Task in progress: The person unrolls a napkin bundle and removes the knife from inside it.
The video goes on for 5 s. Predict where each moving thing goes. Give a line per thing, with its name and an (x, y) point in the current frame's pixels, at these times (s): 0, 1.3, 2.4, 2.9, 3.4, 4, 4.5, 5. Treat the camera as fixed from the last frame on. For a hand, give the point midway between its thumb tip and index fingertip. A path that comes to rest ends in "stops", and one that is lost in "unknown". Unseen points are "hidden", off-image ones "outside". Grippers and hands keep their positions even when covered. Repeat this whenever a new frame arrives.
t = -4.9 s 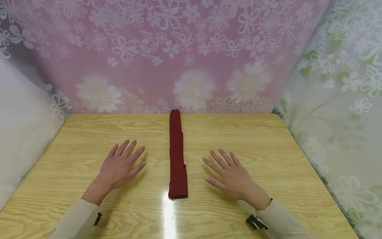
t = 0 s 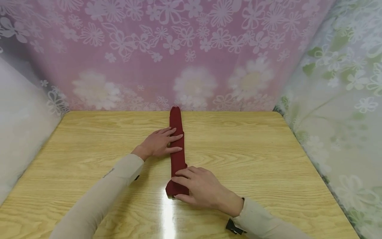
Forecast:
right hand: (178, 187) (178, 188) (179, 188) (179, 188) (183, 187) (204, 185) (216, 187) (219, 189)

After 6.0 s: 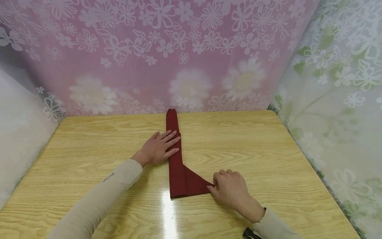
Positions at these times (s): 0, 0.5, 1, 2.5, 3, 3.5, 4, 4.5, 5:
right hand: (217, 187) (212, 182) (206, 183) stops

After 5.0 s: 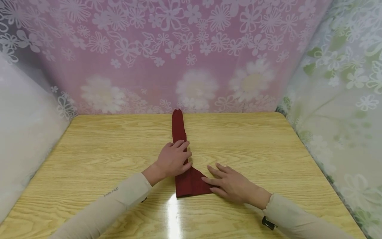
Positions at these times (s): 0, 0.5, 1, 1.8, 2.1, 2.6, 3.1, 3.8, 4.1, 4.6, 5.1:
dark red cloth napkin: (182, 163) (182, 163) (182, 162) (181, 162) (182, 162) (181, 162) (178, 162) (175, 163) (174, 164) (172, 165) (169, 166)
left hand: (194, 158) (194, 157) (196, 156) (195, 157) (193, 157) (191, 158) (187, 157) (182, 155) (180, 154) (178, 155) (174, 156)

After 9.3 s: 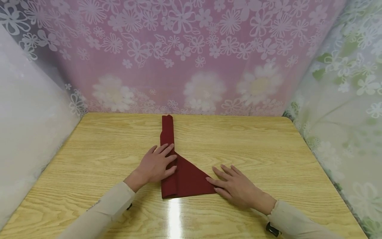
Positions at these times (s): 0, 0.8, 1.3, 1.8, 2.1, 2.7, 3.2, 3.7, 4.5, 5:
left hand: (180, 161) (174, 160) (170, 161) (162, 162) (160, 162) (158, 162) (158, 163) (164, 161) (168, 161) (168, 163)

